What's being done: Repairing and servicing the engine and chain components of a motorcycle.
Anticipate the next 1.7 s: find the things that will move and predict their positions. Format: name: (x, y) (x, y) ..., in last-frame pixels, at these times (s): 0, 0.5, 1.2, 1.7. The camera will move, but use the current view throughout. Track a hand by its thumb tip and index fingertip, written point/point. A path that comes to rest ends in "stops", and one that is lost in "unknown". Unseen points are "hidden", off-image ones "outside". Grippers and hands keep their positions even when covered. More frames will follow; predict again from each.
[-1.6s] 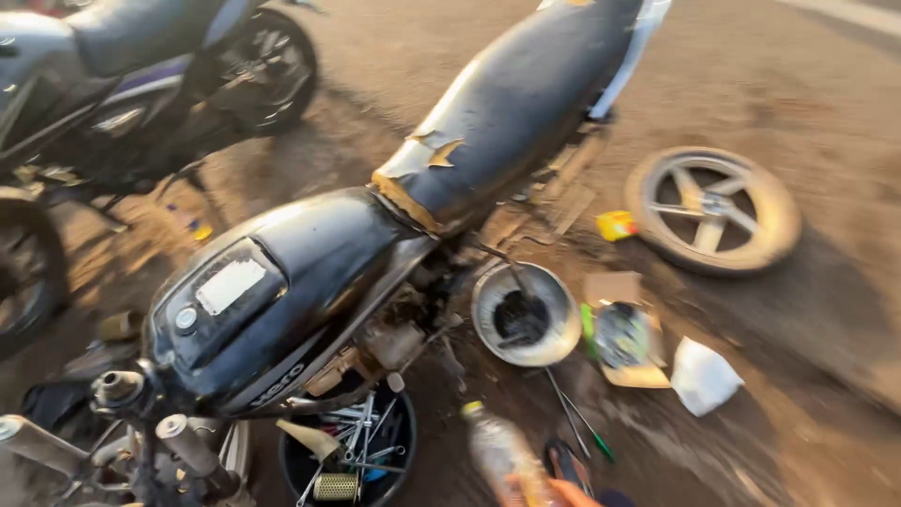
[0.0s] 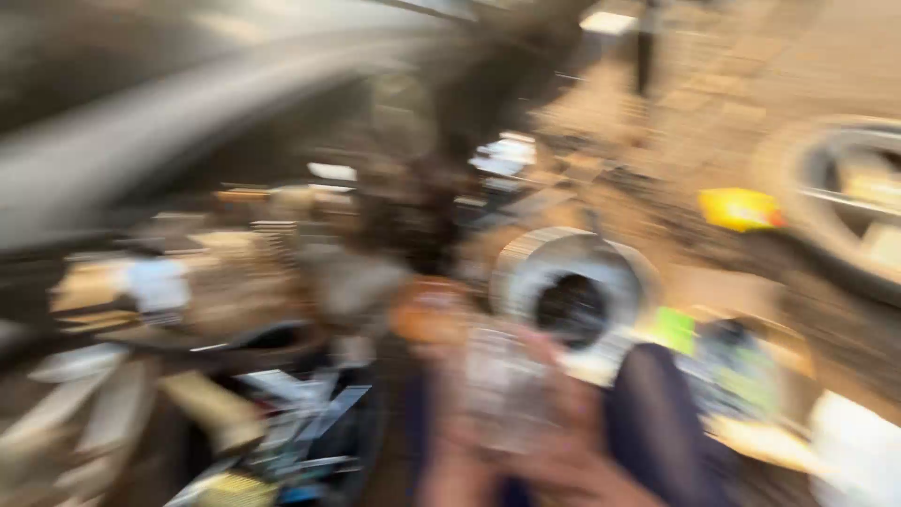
clear plastic bottle with amber liquid: (486, 369) (397, 331) (335, 351) (348, 278)
small dark cleaning brush: (593, 335) (593, 335) (575, 309) (476, 252)
left hand: (453, 358)/(505, 341) (444, 298)/(407, 299) (322, 352)/(292, 351) (386, 280)/(362, 266)
right hand: (480, 442)/(529, 326) (459, 428)/(469, 335) (569, 307)/(581, 309) (456, 263)/(455, 257)

